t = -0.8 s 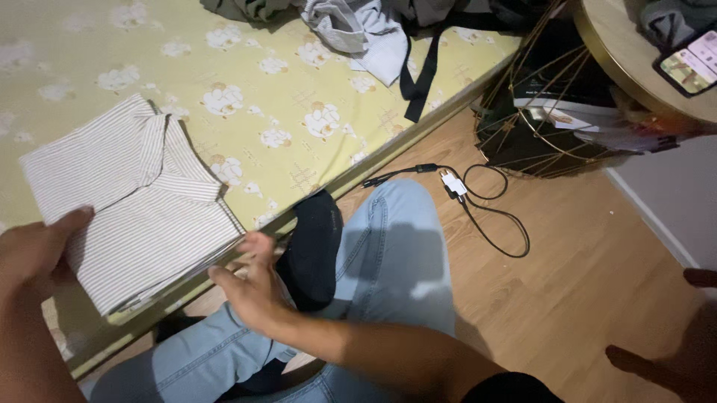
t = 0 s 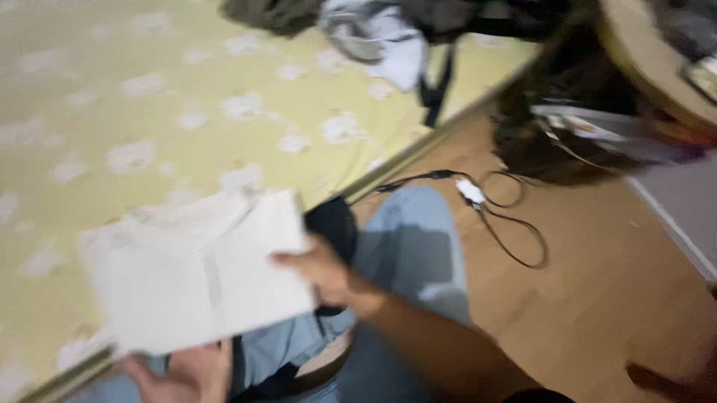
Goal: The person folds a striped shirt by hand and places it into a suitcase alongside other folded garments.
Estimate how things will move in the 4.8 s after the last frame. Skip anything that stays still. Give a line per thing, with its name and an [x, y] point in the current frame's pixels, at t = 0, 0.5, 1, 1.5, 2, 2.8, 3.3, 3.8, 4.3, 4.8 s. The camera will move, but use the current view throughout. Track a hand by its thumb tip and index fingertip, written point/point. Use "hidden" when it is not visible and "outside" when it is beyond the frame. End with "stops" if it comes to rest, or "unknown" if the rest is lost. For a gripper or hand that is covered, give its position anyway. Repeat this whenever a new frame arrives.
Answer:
white striped shirt: [204, 274] [213, 245] [173, 213] [172, 214] [161, 210] outside outside outside outside outside
left hand: [117, 356]/[169, 287] [111, 288]/[137, 258] [160, 211]/[119, 182] [111, 256]/[31, 261] [70, 253]/[96, 229] outside outside outside outside outside
right hand: [273, 260]/[270, 247] [265, 194]/[254, 175] [170, 192]/[161, 143] [214, 170]/[235, 125] [214, 173]/[204, 165] outside outside outside outside outside

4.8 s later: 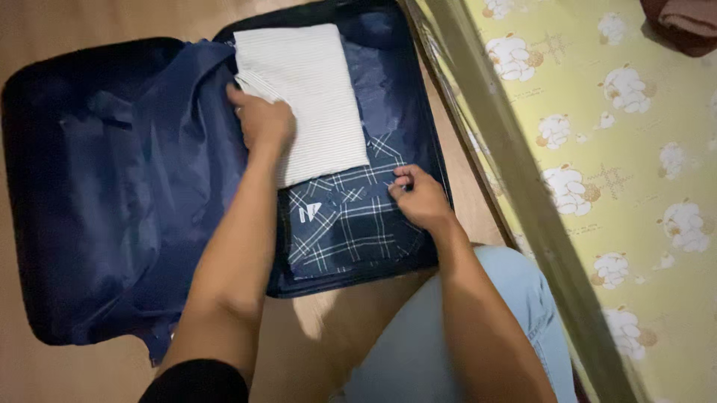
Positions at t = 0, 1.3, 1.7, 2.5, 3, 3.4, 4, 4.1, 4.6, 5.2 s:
white striped shirt: [305, 106] [297, 105] [294, 101] [343, 88] [325, 171] [328, 172] [343, 164] [342, 161] [334, 101] [343, 90]
folded gray and navy printed garment: hidden hidden hidden [426, 91] [351, 118] [353, 115] [351, 76] [351, 67] [349, 15] [346, 25]
left hand: [276, 108]/[227, 90] [258, 88]/[226, 53] [347, 116]/[359, 108] [304, 44]/[308, 30] [305, 195]/[300, 183] [293, 195]/[301, 183] [276, 158]/[300, 150] [265, 161]/[295, 151] [253, 102]/[280, 97] [299, 98]/[273, 98]
right hand: [392, 188]/[399, 172] [403, 125]/[400, 113] [418, 160]/[413, 150] [453, 147]/[407, 146] [399, 181]/[387, 184] [382, 183]/[369, 185] [389, 184]/[400, 169] [392, 182]/[403, 159] [407, 99]/[400, 59] [390, 103]/[424, 59]

